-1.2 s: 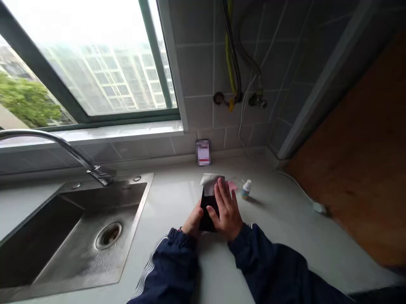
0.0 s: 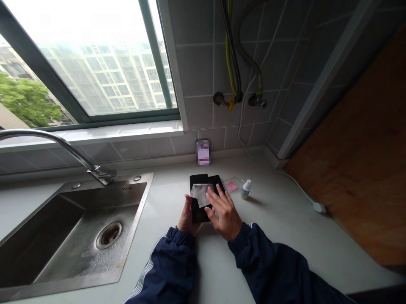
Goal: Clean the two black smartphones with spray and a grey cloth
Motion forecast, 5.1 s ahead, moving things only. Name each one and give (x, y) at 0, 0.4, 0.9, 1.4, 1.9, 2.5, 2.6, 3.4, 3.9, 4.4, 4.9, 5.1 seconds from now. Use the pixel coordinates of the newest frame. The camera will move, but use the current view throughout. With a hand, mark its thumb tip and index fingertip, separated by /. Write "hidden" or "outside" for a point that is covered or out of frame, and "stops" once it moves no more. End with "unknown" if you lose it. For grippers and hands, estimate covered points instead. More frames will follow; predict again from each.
black smartphone: (200, 198) (200, 198) (200, 198) (197, 199) (196, 200) (207, 201) (209, 205) (209, 208) (204, 201) (195, 197) (200, 197) (204, 201)
grey cloth: (202, 194) (202, 197) (202, 200) (200, 210) (198, 214) (202, 200) (205, 196) (213, 186) (203, 195) (198, 208) (201, 202) (204, 196)
left hand: (188, 194)/(204, 189) (188, 191)/(205, 187) (187, 191)/(207, 188) (180, 190)/(199, 183) (175, 193)/(193, 183) (186, 192)/(206, 187) (190, 193)/(210, 189) (201, 200)/(210, 190) (189, 192)/(206, 188) (176, 192)/(197, 183) (182, 192)/(202, 186) (187, 192)/(205, 187)
right hand: (208, 209)/(205, 193) (209, 209)/(204, 197) (206, 213)/(200, 200) (199, 228)/(192, 216) (197, 237)/(188, 219) (200, 222)/(197, 200) (203, 218)/(201, 196) (211, 204)/(216, 183) (205, 213)/(203, 194) (198, 229)/(192, 213) (204, 218)/(198, 201) (204, 215)/(205, 193)

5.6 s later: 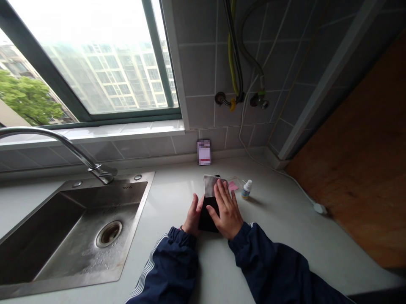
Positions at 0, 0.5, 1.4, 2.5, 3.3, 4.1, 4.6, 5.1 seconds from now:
black smartphone: (210, 207) (210, 210) (198, 197) (208, 212) hidden (210, 211) (210, 208) (204, 202)
grey cloth: (214, 186) (217, 191) (197, 210) (216, 193) (217, 192) (214, 186) (212, 185) (205, 191)
left hand: (196, 193)/(212, 189) (198, 194)/(217, 193) (179, 191)/(201, 184) (200, 195)/(219, 196) unknown
right hand: (210, 205)/(216, 184) (204, 214)/(205, 191) (200, 224)/(195, 218) (202, 217)/(202, 194) (203, 215)/(202, 194) (210, 204)/(213, 185) (211, 203)/(215, 184) (207, 209)/(207, 192)

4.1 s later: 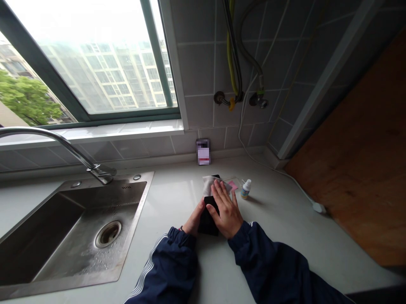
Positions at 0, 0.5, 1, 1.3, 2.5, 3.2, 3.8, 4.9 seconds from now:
black smartphone: (209, 210) (209, 208) (203, 202) (200, 200) (200, 199) (205, 203) (206, 208) (199, 199)
grey cloth: (213, 186) (211, 185) (204, 191) (202, 198) (198, 210) (203, 202) (214, 191) (203, 205)
left hand: (204, 199)/(211, 192) (201, 197)/(209, 188) (192, 192)/(207, 188) (188, 190)/(205, 187) (180, 191)/(202, 184) (189, 192)/(207, 189) (197, 195)/(207, 191) (184, 191)/(203, 185)
right hand: (209, 204)/(213, 184) (211, 203)/(214, 184) (206, 209)/(206, 192) (205, 212)/(202, 197) (197, 227)/(192, 214) (201, 217)/(202, 196) (203, 216)/(204, 193) (199, 223)/(195, 208)

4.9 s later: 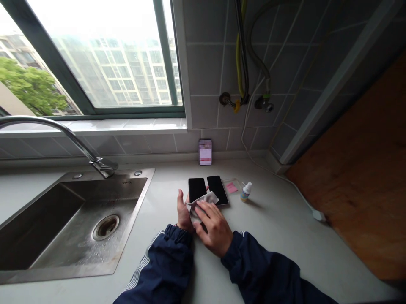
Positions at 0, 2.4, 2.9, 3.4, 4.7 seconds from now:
black smartphone: (199, 198) (204, 205) (205, 210) hidden (205, 212)
grey cloth: (202, 204) (204, 195) (204, 198) (203, 198) (208, 189)
left hand: (184, 189)/(203, 185) (192, 194)/(202, 190) (194, 192)/(208, 192) unknown
right hand: (198, 223)/(194, 207) (207, 206)/(202, 194) (203, 215)/(195, 203) (205, 211)/(199, 199) (211, 202)/(211, 186)

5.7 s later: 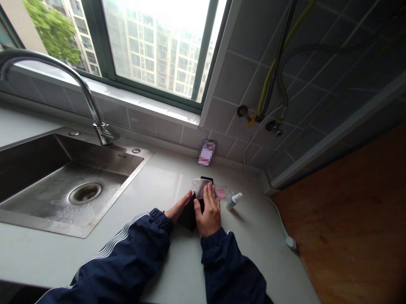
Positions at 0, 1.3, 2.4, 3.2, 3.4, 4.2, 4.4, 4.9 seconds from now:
black smartphone: hidden (187, 191) (183, 189) (194, 210) (196, 210) (187, 191) stops
grey cloth: (201, 187) (185, 200) (182, 202) (204, 185) (204, 186) (212, 195) (205, 204) (206, 220)
right hand: (197, 200)/(206, 185) (179, 218)/(176, 202) (175, 226)/(173, 201) (200, 200)/(206, 184) (210, 197)/(209, 187) (222, 194)/(220, 189) (214, 194)/(213, 193) (213, 194)/(209, 194)

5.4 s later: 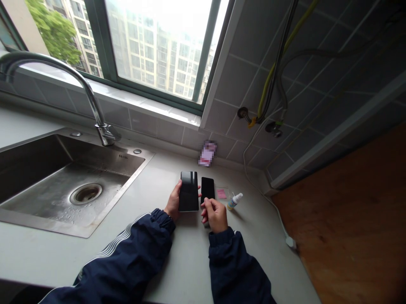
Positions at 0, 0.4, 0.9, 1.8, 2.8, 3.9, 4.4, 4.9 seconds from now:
black smartphone: (188, 192) (193, 191) (210, 190) (219, 192) (217, 193) stops
black smartphone with pale edge: (207, 191) (207, 191) (207, 191) (207, 191) (205, 193) (201, 193) (187, 185) (186, 187)
left hand: (183, 181)/(195, 181) (188, 182)/(200, 182) (194, 186)/(201, 184) (191, 185)/(196, 184) (203, 196)/(203, 195) (204, 191)/(197, 189) (185, 182)/(186, 182) (181, 179)/(193, 179)
right hand: (205, 197)/(201, 206) (198, 207)/(196, 215) (217, 204)/(216, 211) (222, 202)/(221, 208) (221, 201)/(219, 207) (222, 202)/(218, 207) (219, 201)/(219, 209) (218, 202)/(221, 204)

